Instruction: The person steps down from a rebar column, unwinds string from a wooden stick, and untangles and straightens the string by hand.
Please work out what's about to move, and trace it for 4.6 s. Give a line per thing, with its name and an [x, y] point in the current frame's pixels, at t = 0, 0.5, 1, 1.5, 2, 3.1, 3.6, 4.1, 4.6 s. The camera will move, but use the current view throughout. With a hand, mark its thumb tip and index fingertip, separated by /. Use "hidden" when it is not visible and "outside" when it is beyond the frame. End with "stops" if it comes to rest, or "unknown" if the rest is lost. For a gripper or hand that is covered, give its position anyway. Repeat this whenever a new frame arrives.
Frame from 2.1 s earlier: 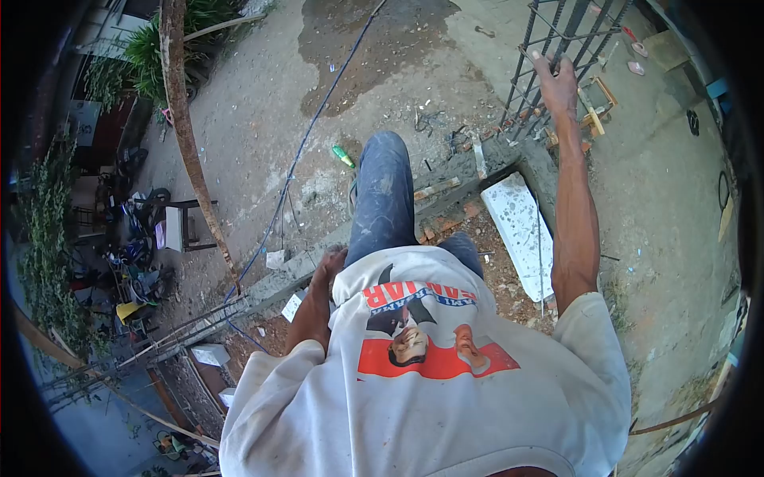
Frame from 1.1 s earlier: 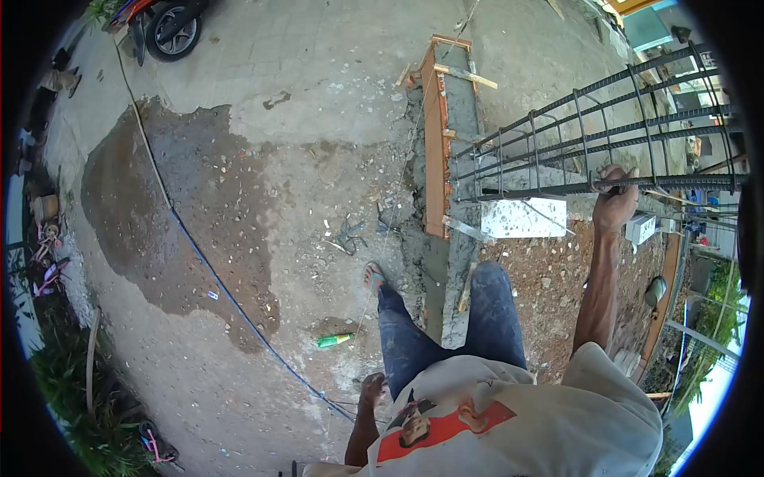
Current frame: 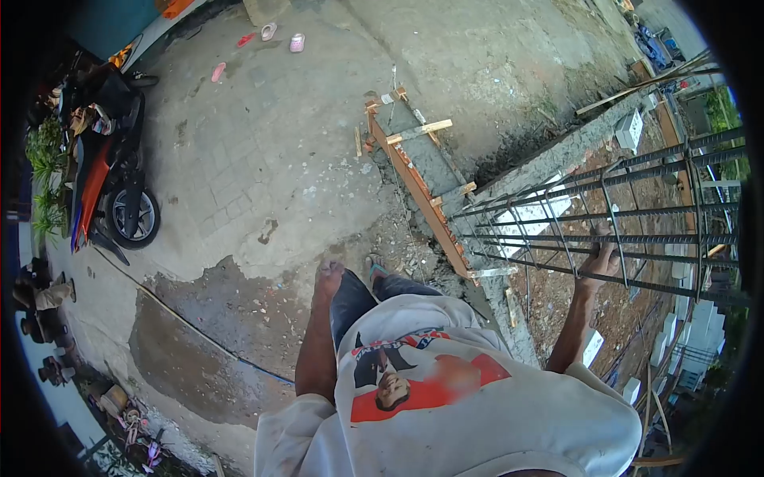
wooden stick spool: hidden hidden hidden [366, 90] [345, 63] [365, 69] [364, 70] [361, 68] [358, 66]
left hand: [341, 265]/[341, 261] [369, 148]/[359, 132] [395, 108]/[383, 80] [367, 83]/[366, 85] [356, 51]/[357, 56] [380, 64]/[385, 67] [378, 66]/[384, 69] [376, 64]/[382, 67] [372, 63]/[379, 67]
right hand: [609, 240]/[604, 233] [586, 293]/[579, 287] [392, 278]/[384, 284] [388, 177]/[391, 183] [393, 72]/[396, 76] [399, 73]/[405, 75] [396, 74]/[404, 73] [402, 71]/[409, 69] [396, 78]/[404, 76]

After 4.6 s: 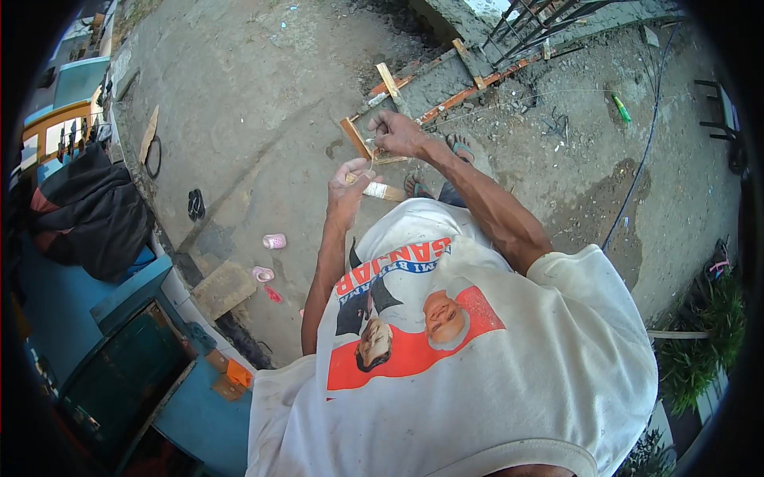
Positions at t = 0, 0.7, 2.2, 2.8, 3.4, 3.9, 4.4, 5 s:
wooden stick spool: [375, 190] [380, 187] [385, 203] [387, 212] [380, 229] [385, 232] [381, 237] [378, 231]
white string: [369, 161] [373, 158] [383, 166] [400, 189] [381, 187] [380, 186] [400, 194] [357, 193]
left hand: [372, 173]/[365, 162] [377, 171]/[371, 159] [387, 186]/[388, 181] [391, 198]/[396, 194] [377, 213]/[383, 205] [384, 215]/[389, 209] [381, 222]/[387, 215] [376, 217]/[383, 211]
right hand: [381, 139]/[373, 129] [372, 134]/[375, 134] [363, 132]/[365, 140] [393, 167]/[395, 169] [362, 134]/[358, 140] [357, 133]/[350, 138] [401, 155]/[396, 161] [341, 174]/[333, 174]

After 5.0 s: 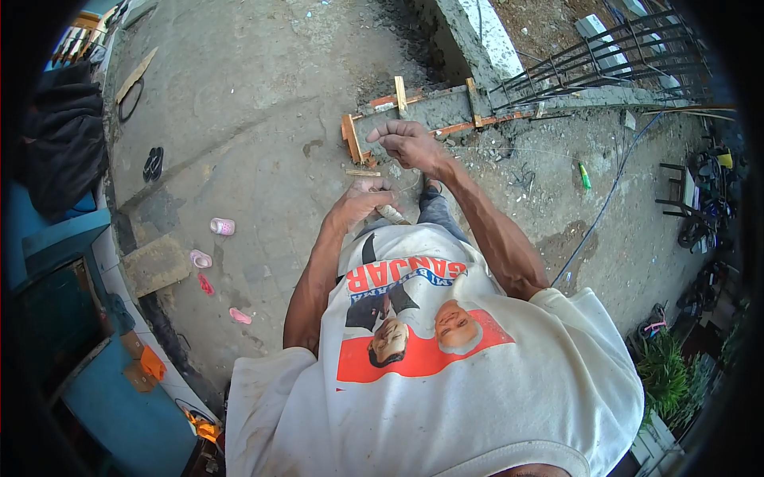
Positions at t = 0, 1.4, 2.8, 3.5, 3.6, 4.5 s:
wooden stick spool: [389, 212] [381, 207] [357, 203] stops
white string: [384, 167] [407, 184] [373, 167] [371, 173] stops
left hand: [393, 196]/[397, 195] [379, 189]/[381, 182] [352, 183]/[352, 178] stops
right hand: [382, 142]/[370, 140] [427, 185]/[425, 179] [398, 134]/[400, 133] [403, 130]/[411, 130] [401, 126]/[409, 122] [399, 139]/[400, 125]

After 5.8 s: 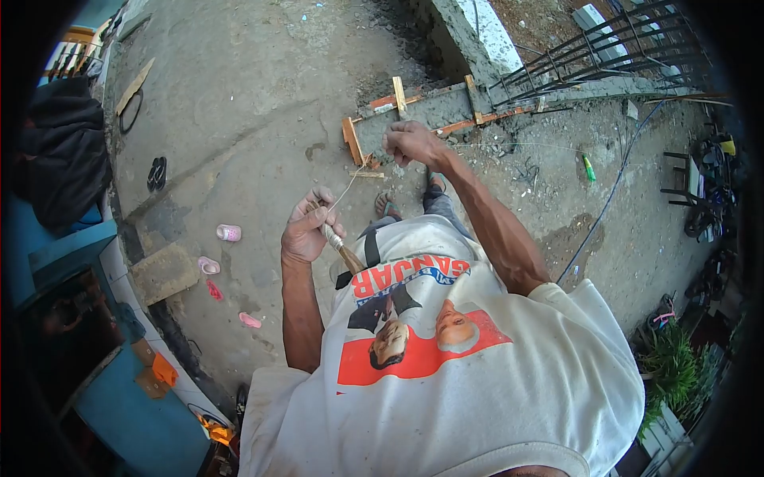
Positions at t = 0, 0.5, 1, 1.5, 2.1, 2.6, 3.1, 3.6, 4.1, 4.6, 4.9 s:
wooden stick spool: [335, 240] [321, 242] [287, 252] [308, 250] [297, 268] [299, 263] [258, 276] [317, 226] [485, 208] [454, 186] [457, 147]
white string: [350, 185] [355, 171] [341, 195] [354, 183] [316, 179] [359, 183] [331, 210] [447, 197] [548, 225] [546, 230] [556, 236]
left hand: [321, 212]/[327, 199] [301, 214]/[307, 198] [261, 230]/[261, 218] [284, 225]/[288, 215] [274, 242]/[276, 230] [276, 241]/[273, 231] [220, 250]/[223, 236] [335, 199]/[333, 190] [502, 220]/[501, 201] [484, 158]/[477, 161] [480, 122]/[472, 127]
right hand: [390, 140]/[389, 151] [421, 127]/[415, 134] [398, 141]/[393, 139] [417, 112]/[414, 114] [379, 161]/[364, 137] [429, 127]/[430, 141] [413, 187]/[425, 188] [546, 192]/[542, 201] [489, 241]/[491, 246] [583, 280]/[581, 282] [586, 289]/[583, 294]

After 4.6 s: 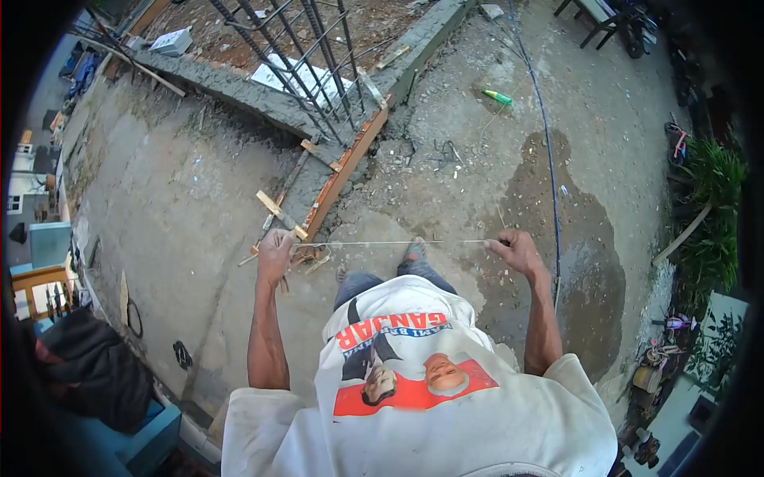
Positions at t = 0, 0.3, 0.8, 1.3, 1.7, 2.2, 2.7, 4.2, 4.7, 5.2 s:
wooden stick spool: [283, 277] [277, 240] [300, 206] hidden hidden hidden hidden hidden hidden hidden
white string: [392, 242] [420, 231] [407, 193] [444, 182] [508, 122] [550, 120] [584, 28] outside [583, 15] outside
left hand: [290, 237]/[291, 242] [279, 206]/[279, 214] [314, 188]/[312, 186] [376, 175]/[368, 154] [488, 117]/[480, 129] [428, 115]/[410, 116] [571, 28]/[571, 34] outside outside outside
right hand: [489, 245]/[495, 246] [517, 242]/[521, 247] [491, 218]/[494, 220] [475, 180]/[476, 181] [528, 120]/[527, 123] [613, 117]/[614, 118] [599, 20]/[598, 21] [594, 1]/[596, 6] [607, 2]/[608, 5] outside

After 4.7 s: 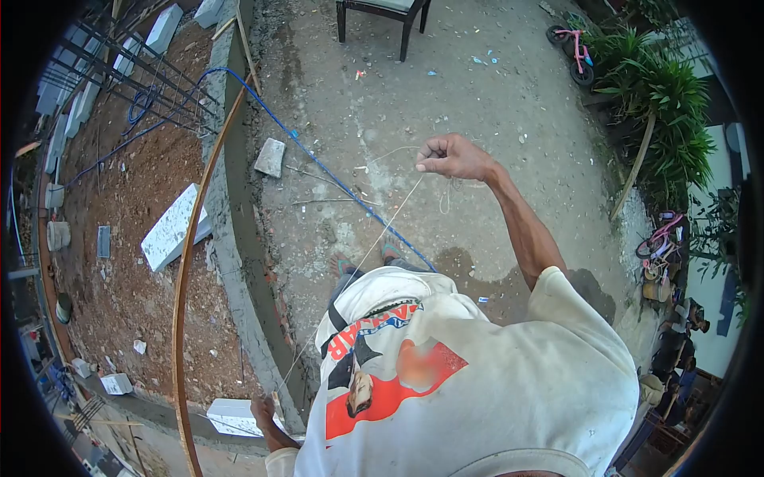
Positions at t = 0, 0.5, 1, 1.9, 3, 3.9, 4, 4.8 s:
white string: [384, 230] [327, 225] [307, 236] [286, 253] [381, 207] [341, 241] [322, 252] [288, 266]
left hand: [261, 390]/[260, 398] [334, 234]/[340, 229] [227, 265]/[239, 273] [240, 273]/[230, 274] [211, 329]/[213, 323] [232, 305]/[228, 310] [255, 279]/[251, 285] [239, 346]/[229, 345]
right hand: [419, 171]/[423, 170] [329, 224]/[318, 217] [345, 231]/[344, 228] [299, 191]/[306, 208] [582, 82]/[575, 78] [493, 94]/[482, 72] [374, 210]/[350, 170] [276, 254]/[286, 254]

